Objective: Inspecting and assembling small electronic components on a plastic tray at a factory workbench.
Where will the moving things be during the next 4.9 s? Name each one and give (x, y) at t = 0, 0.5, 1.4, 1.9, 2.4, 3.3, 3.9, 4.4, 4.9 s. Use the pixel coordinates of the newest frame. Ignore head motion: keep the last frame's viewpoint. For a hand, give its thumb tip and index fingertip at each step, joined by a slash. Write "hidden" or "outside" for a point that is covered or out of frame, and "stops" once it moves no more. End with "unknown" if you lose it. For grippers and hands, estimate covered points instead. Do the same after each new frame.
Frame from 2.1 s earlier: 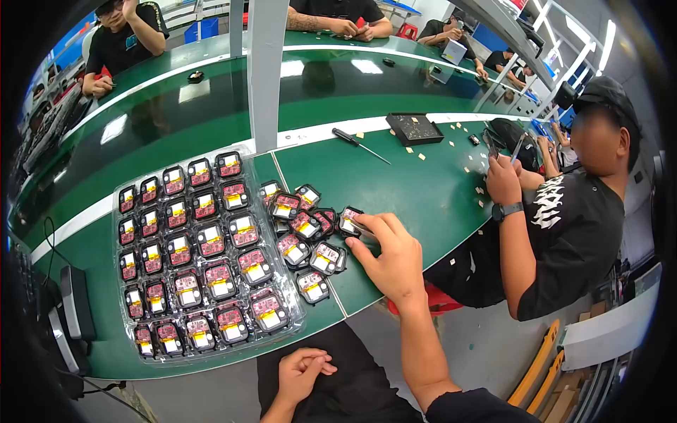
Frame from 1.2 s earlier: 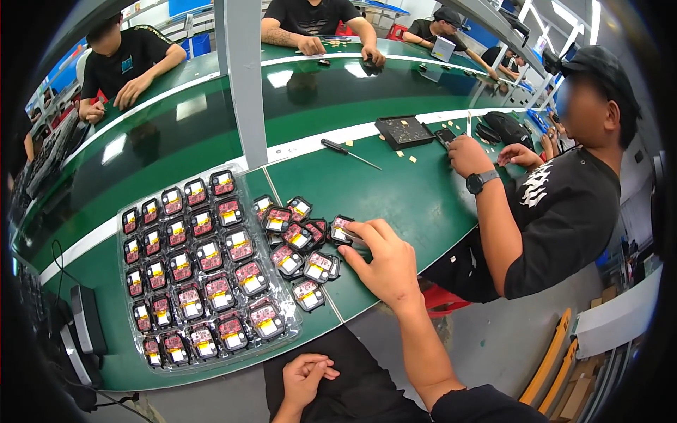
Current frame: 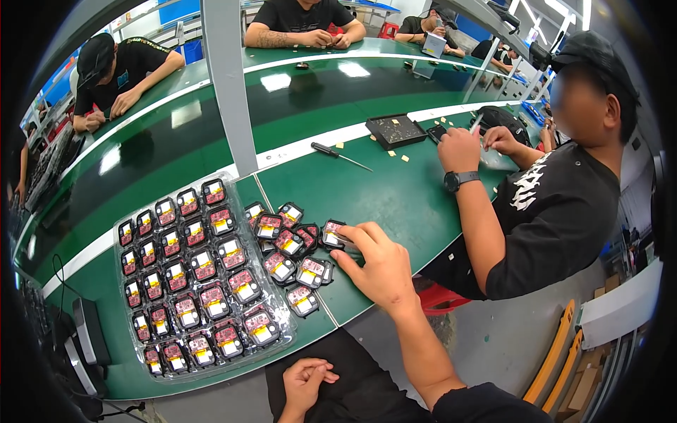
metal tweezers: (347, 242) (346, 243) hidden hidden hidden (361, 240) (361, 240) (366, 240) (356, 247)
black watch module with red circuit board: (334, 235) (333, 235) (332, 241) (331, 240) (334, 237) (344, 229) (342, 229) (348, 228) (342, 232)
right hand: (338, 252)/(343, 232) (336, 253)/(340, 232) (337, 260)/(340, 240) (338, 260)/(341, 240) (339, 255)/(342, 234) (348, 250)/(351, 227) (349, 248)/(349, 227) (354, 249)/(355, 227) (351, 253)/(355, 240)

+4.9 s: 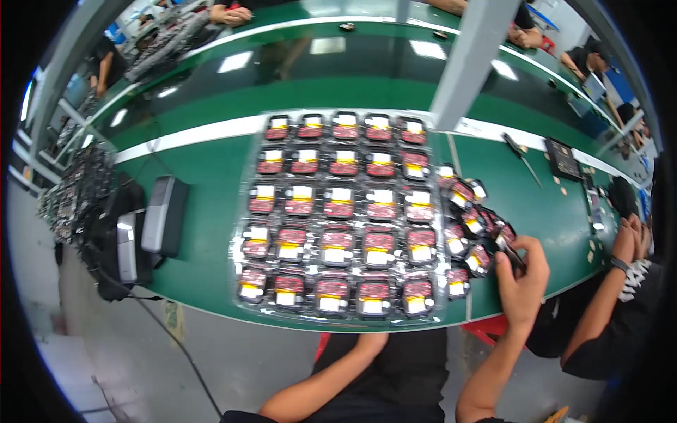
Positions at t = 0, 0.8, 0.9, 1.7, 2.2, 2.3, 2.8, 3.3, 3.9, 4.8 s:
metal tweezers: (512, 255) (517, 253) (518, 254) (519, 254) (518, 256) (518, 256) (517, 253) (517, 257) (515, 256) (524, 338)
black watch module with red circuit board: hidden hidden hidden hidden hidden hidden hidden hidden (555, 211) (515, 317)
black watch module with red circuit board: (507, 234) (504, 201) stops
black watch module with red circuit board: hidden hidden hidden hidden (505, 243) (507, 243) (502, 236) (501, 230) stops
left hand: (386, 313)/(387, 305) (400, 302)/(395, 289) (398, 301)/(394, 289) (386, 306)/(387, 300) (383, 306)/(383, 296) (381, 306)/(381, 296) (382, 309)/(379, 297) (385, 310)/(386, 300) (372, 305)/(373, 295) (396, 341)/(395, 318)
right hand: (504, 258)/(515, 248) (513, 253)/(519, 249) (514, 253)/(520, 249) (514, 254)/(517, 241) (511, 257)/(516, 248) (512, 255)/(516, 244) (509, 255)/(517, 250) (511, 254)/(515, 249) (508, 254)/(515, 248) (484, 329)/(510, 324)

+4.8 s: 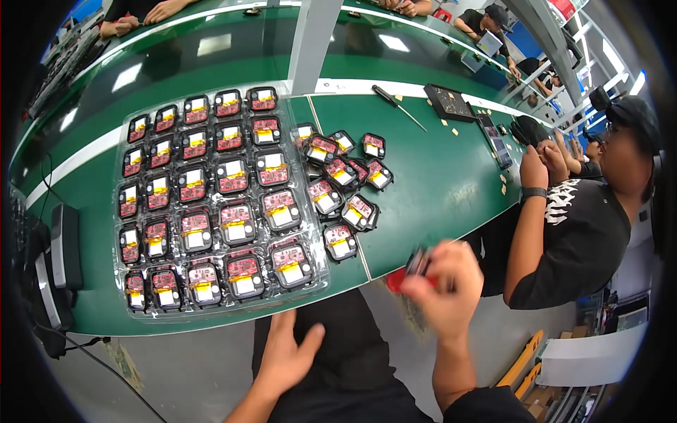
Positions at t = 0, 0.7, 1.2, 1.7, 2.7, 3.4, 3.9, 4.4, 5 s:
metal tweezers: (444, 283) (315, 386) (323, 365) (303, 337) (295, 333) (298, 336) (299, 335) hidden hidden
black watch module with red circuit board: (419, 263) (289, 347) (276, 352) (266, 347) (265, 346) (266, 347) (270, 342) hidden hidden
left hand: (308, 323)/(299, 299) (283, 357)/(272, 332) (293, 367)/(279, 329) (280, 358)/(270, 324) (281, 364)/(265, 324) (282, 368)/(267, 327) (289, 365)/(269, 326) (327, 371)/(309, 349) (333, 376)/(322, 361)
right hand: (393, 286)/(421, 273) (299, 364)/(304, 348) (297, 382)/(297, 344) (309, 342)/(310, 332) (308, 336)/(307, 330) (308, 337)/(310, 330) (309, 339)/(309, 331) (349, 363)/(346, 320) (337, 353)/(336, 314)

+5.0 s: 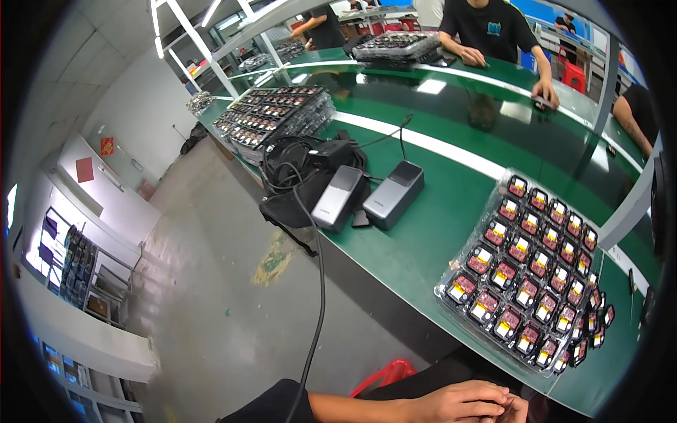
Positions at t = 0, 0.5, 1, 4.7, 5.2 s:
left hand: outside/(499, 411) outside (362, 391)/(363, 382) (358, 405)/(361, 400) (358, 411)/(361, 406)
right hand: (488, 418)/(513, 396) (598, 357)/(605, 358) (596, 347)/(603, 343) unknown

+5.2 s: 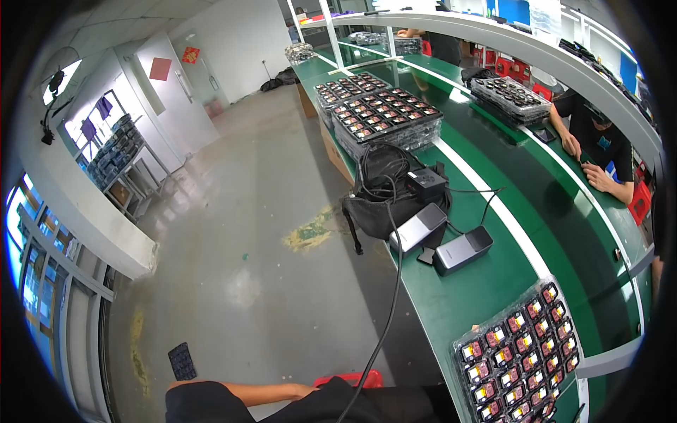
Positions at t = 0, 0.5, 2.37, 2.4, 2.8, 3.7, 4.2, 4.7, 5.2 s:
metal tweezers: hidden hidden (449, 405) (450, 406) (450, 406) (453, 408) (450, 406) outside outside
black watch module with red circuit board: hidden hidden (445, 396) (446, 398) (446, 402) (451, 404) (448, 402) outside outside
left hand: (324, 399)/(328, 395) (392, 396)/(402, 386) (434, 408)/(450, 379) (435, 409)/(451, 380) (434, 415)/(451, 386) (441, 414)/(457, 388) (436, 415)/(458, 387) outside/(461, 419) (460, 400)/(475, 387)

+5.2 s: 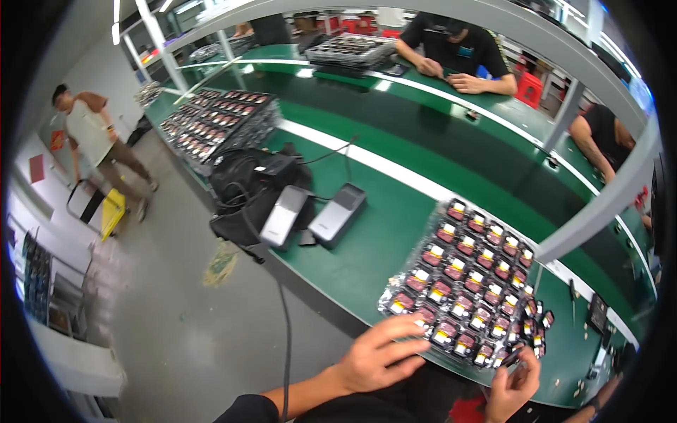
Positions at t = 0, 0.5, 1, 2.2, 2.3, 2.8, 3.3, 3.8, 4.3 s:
metal tweezers: (509, 353) (538, 345) hidden (537, 349) (537, 350) (543, 351) (542, 350) (540, 350) (537, 354)
black watch module with red circuit board: (514, 355) (530, 337) (544, 319) stops
left hand: (418, 358)/(422, 341) (389, 286)/(387, 272) (377, 273)/(379, 266) (363, 264)/(369, 258) (368, 267)/(374, 260) (377, 276)/(382, 266) (377, 278)/(382, 267) (375, 276)/(381, 266) (367, 275)/(374, 263)
right hand: (505, 369)/(522, 351) (536, 341)/(544, 330) (544, 339)/(545, 336) (533, 343)/(537, 339) (535, 344)/(539, 340) (539, 341)/(540, 341) (538, 339)/(539, 340) (537, 340)/(537, 341) (536, 348)/(543, 346)

